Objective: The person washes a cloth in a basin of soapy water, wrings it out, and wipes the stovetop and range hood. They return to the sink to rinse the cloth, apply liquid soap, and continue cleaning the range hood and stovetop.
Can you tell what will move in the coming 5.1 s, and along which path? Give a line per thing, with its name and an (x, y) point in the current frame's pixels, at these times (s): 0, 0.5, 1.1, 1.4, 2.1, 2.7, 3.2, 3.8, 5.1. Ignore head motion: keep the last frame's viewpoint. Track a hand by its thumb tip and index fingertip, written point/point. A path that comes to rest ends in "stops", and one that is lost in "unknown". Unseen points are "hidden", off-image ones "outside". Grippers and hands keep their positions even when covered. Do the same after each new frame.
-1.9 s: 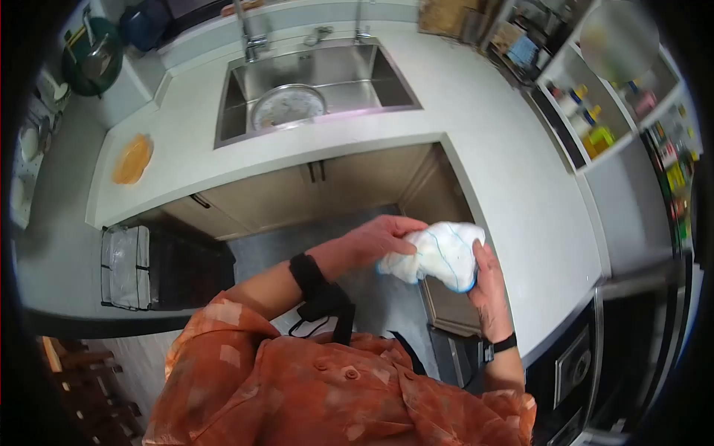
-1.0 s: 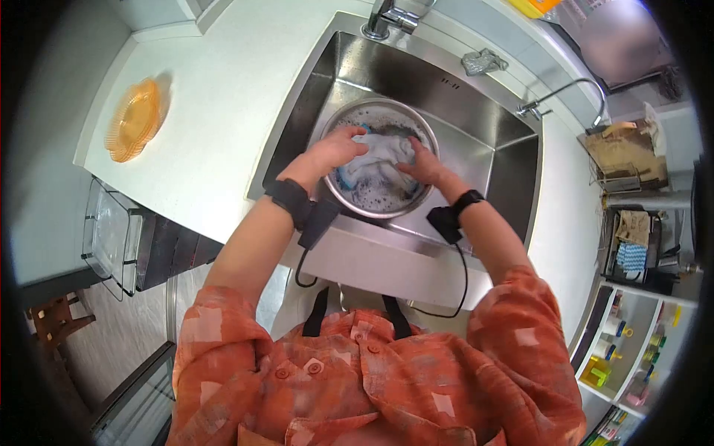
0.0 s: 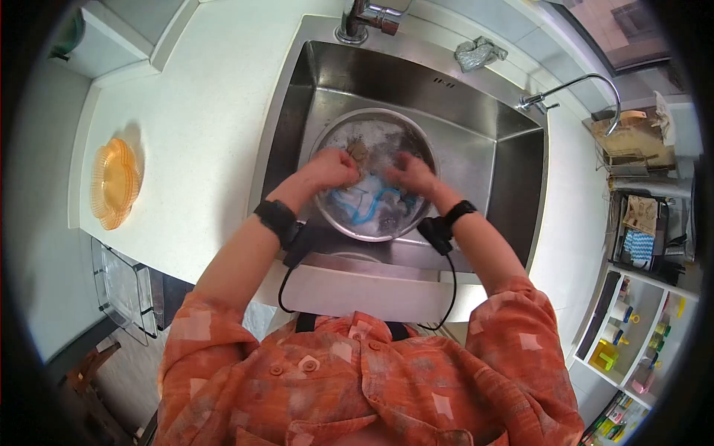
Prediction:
tan printed cloth: (357, 151) (365, 148) (377, 145) (378, 160) (374, 154) (397, 174) stops
tan printed cloth: (640, 213) (640, 213) (640, 213) (640, 213) (640, 213) (640, 213) (640, 213) (643, 218) (580, 348)
blue and white zigzag cloth: (638, 245) (638, 245) (638, 245) (638, 245) (638, 245) (638, 245) (638, 245) (646, 244) (561, 403)
left hand: (355, 178)/(354, 173) (367, 156)/(367, 148) (353, 156)/(359, 139) (365, 148)/(354, 145) (363, 151)/(355, 138) (383, 159)/(380, 141) (416, 172)/(403, 154) (453, 176)/(441, 162) (599, 362)/(602, 361)
right hand: (388, 167)/(393, 162) (398, 158)/(406, 144) (391, 147)/(387, 138) (386, 169)/(389, 166) (377, 175)/(380, 176) (584, 203)/(582, 197) (634, 243)/(628, 245) (649, 229)/(646, 228) (570, 412)/(568, 408)

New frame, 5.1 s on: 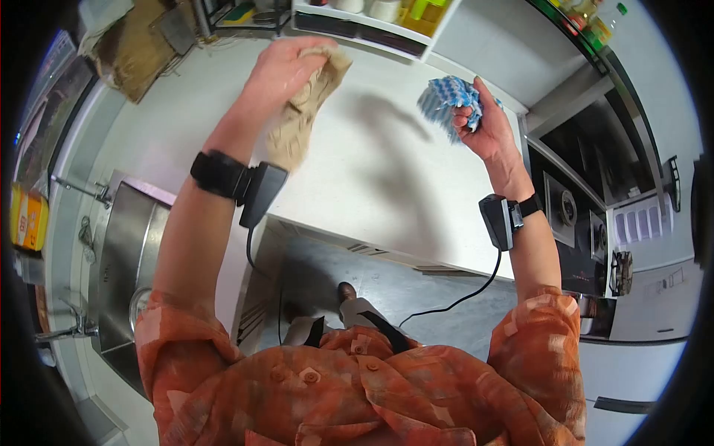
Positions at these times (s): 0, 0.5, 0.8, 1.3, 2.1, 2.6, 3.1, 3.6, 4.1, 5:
white cloth with bright blue trim: (168, 349) (168, 349) (168, 349) (168, 349) (160, 344) (155, 340) (159, 343) (141, 335) (138, 338) (146, 348)
tan printed cloth: (306, 106) (377, 166) (378, 169) (347, 184) hidden hidden hidden hidden hidden hidden
blue and white zigzag cloth: (450, 105) (453, 199) (455, 201) (422, 218) hidden hidden hidden hidden hidden hidden
left hand: (317, 61)/(328, 47) (355, 233)/(361, 205) (366, 216)/(368, 198) (233, 295)/(220, 275) (142, 359)/(138, 351) (149, 334)/(158, 329) (147, 346)/(158, 345) (153, 344)/(148, 342) (145, 351)/(147, 349) (139, 355)/(152, 348)
right hand: (476, 80)/(466, 87) (468, 259)/(451, 273) (453, 225)/(456, 201) (381, 213)/(373, 199) (178, 338)/(167, 331) (142, 334)/(142, 329) (158, 334)/(161, 328) (140, 321)/(144, 313) (146, 317)/(142, 314) (151, 341)/(153, 338)

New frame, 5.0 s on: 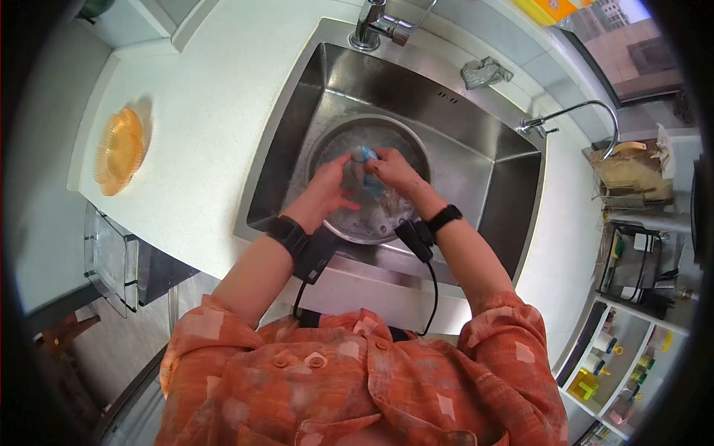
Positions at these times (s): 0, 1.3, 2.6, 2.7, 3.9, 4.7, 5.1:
white cloth with bright blue trim: (363, 165) (388, 168) (366, 195) (362, 182) (219, 111) stops
tan printed cloth: (385, 203) (385, 203) (385, 203) (385, 203) (363, 191) (382, 172) (388, 192)
dingy off-white cloth with teal trim: hidden hidden hidden hidden (374, 178) (381, 188) (409, 174)
left hand: (352, 152)/(353, 163) (387, 155)/(395, 156) (359, 212)/(357, 193) (347, 198)/(347, 172) (357, 165)/(356, 172) (361, 157)/(361, 157) (381, 172)/(387, 177)
right hand: (367, 168)/(365, 163) (385, 129)/(375, 137) (361, 207)/(352, 184) (360, 206)/(352, 182) (388, 159)/(401, 169) (382, 185)/(383, 173) (412, 184)/(401, 180)

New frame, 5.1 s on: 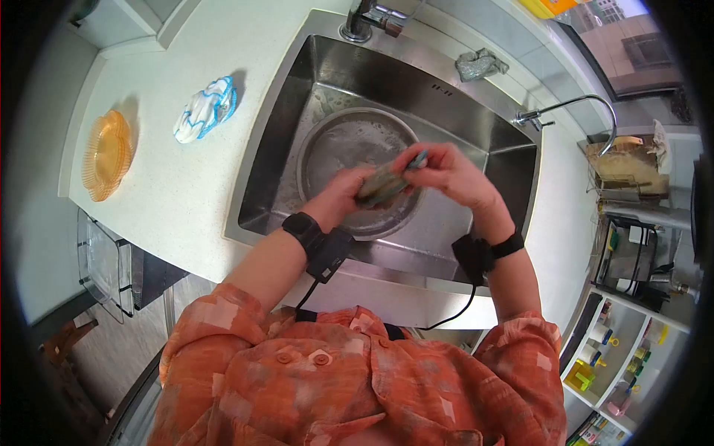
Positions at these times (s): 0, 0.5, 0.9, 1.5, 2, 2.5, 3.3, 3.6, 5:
tan printed cloth: (382, 187) (366, 185) (381, 180) (362, 197) hidden hidden hidden (472, 404) outside
dingy off-white cloth with teal trim: (404, 169) (363, 173) (384, 163) (368, 183) (384, 182) (398, 181) (474, 302) (463, 385) outside
left hand: (375, 167)/(381, 172) (360, 160)/(367, 168) (369, 147)/(384, 162) (386, 197)/(390, 197) (365, 209)/(358, 200) (382, 199)/(386, 171) (471, 293)/(481, 282) (452, 397)/(469, 395) outside
right hand: (407, 182)/(396, 177) (378, 199)/(371, 171) (390, 166)/(380, 156) (380, 194)/(366, 157) (368, 198)/(371, 182) (394, 197)/(395, 186) (498, 318)/(500, 298) (470, 364)/(469, 352) outside

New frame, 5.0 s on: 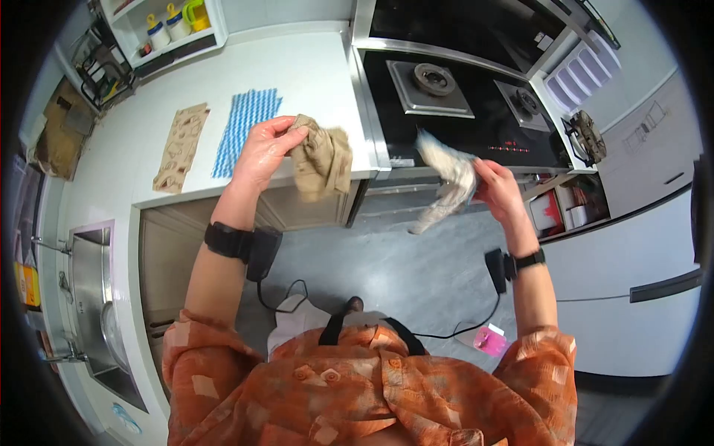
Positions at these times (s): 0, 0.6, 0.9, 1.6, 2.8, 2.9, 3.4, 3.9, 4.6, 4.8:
tan printed cloth: (321, 158) (358, 22) (419, 54) outside outside outside outside outside (227, 40) (171, 75)
dingy off-white cloth with teal trim: (446, 178) (572, 145) (535, 124) (547, 36) (527, 29) (527, 31) (539, 41) (551, 43) (447, 19) (392, 17)
black glass range hood panel: (469, 25) (469, 25) (469, 25) (469, 25) (469, 25) (468, 22) (475, 22) (488, 23) (315, 34) (270, 49)
left hand: (304, 131)/(308, 128) outside (396, 38)/(408, 26) outside outside outside outside outside (228, 19)/(228, 11) (165, 59)/(167, 50)
right hand: (478, 161)/(469, 166) (618, 144)/(605, 126) (565, 129)/(561, 110) (547, 35)/(546, 28) (522, 26)/(519, 18) (524, 27)/(519, 18) (540, 36)/(535, 26) (551, 40)/(556, 38) (444, 12)/(449, 4) (392, 8)/outside

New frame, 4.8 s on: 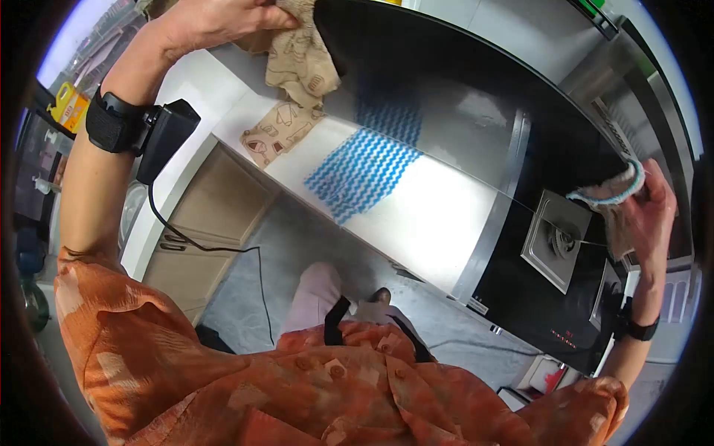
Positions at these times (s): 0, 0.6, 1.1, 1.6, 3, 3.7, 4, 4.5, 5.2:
tan printed cloth: (297, 56) (236, 15) (205, 64) (217, 135) (486, 343) (507, 327) (524, 324) (514, 317) (506, 320)
dingy off-white cloth with teal trim: (611, 201) (454, 74) (405, 153) (363, 213) (502, 331) (517, 316) (533, 306) (525, 295) (518, 295)
black glass range hood panel: (457, 106) (348, 59) (308, 111) (327, 154) (369, 168) stops
left hand: (298, 22)/(311, 8) (224, 8)/outside (194, 73)/(198, 61) (216, 144)/(219, 129) (495, 332)/(503, 317) (514, 313)/(520, 300) (535, 304)/(535, 291) (526, 294)/(528, 282) (518, 293)/(522, 281)
right hand: (619, 190)/(627, 176) (464, 75)/(472, 53) (414, 183)/(409, 160) (355, 241)/(355, 225) (549, 359)/(563, 336) (567, 369)/(584, 349) (566, 365)/(581, 342) (555, 359)/(566, 332) (572, 368)/(584, 346)

